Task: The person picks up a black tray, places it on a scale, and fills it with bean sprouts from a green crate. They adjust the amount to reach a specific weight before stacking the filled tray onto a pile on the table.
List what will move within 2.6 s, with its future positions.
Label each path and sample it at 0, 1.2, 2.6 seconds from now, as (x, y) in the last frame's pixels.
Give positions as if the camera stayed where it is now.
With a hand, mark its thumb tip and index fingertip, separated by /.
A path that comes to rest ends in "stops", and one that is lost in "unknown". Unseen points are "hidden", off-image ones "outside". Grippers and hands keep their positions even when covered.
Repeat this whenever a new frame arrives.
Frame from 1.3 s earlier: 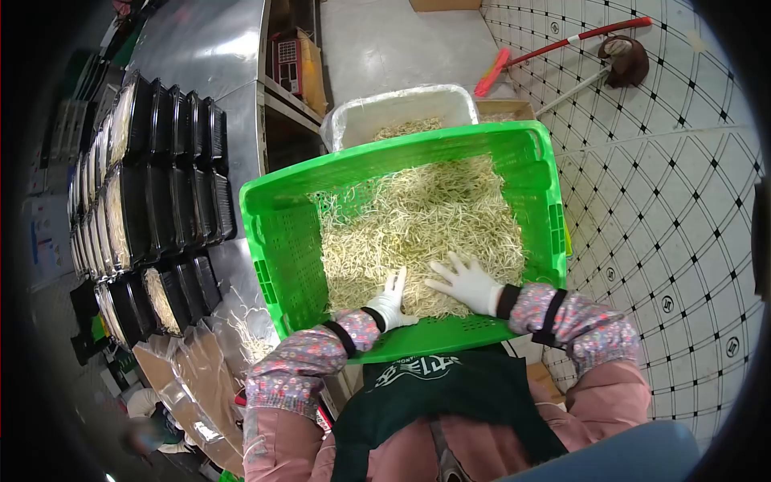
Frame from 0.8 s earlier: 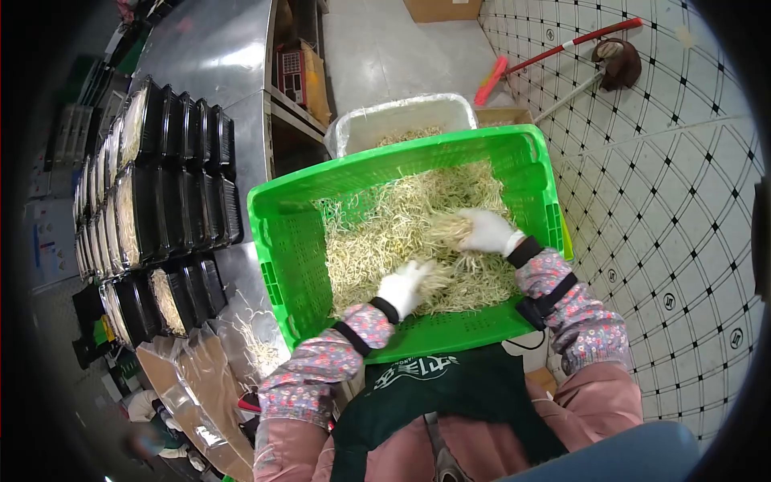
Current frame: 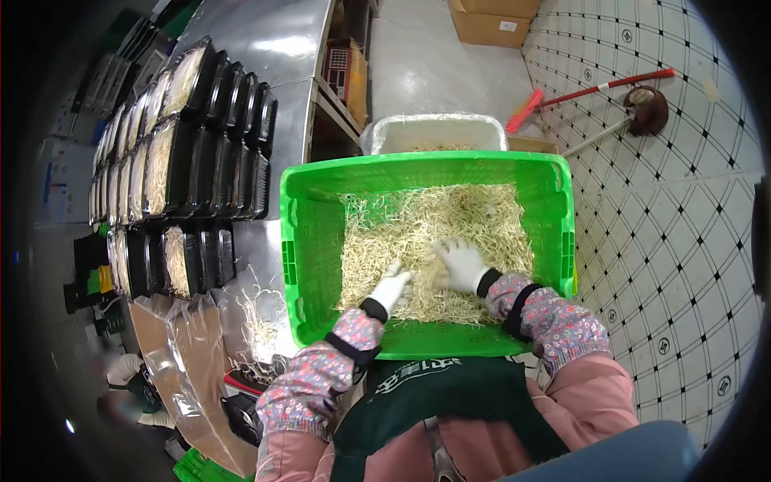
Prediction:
handful of bean sprouts: (428, 265) (449, 241) (241, 405)
left hand: (410, 273)/(400, 263) (254, 434)/(257, 433) (256, 432)/(250, 421)
right hand: (442, 283)/(437, 239) (452, 246)/(440, 238) (236, 420)/(210, 405)

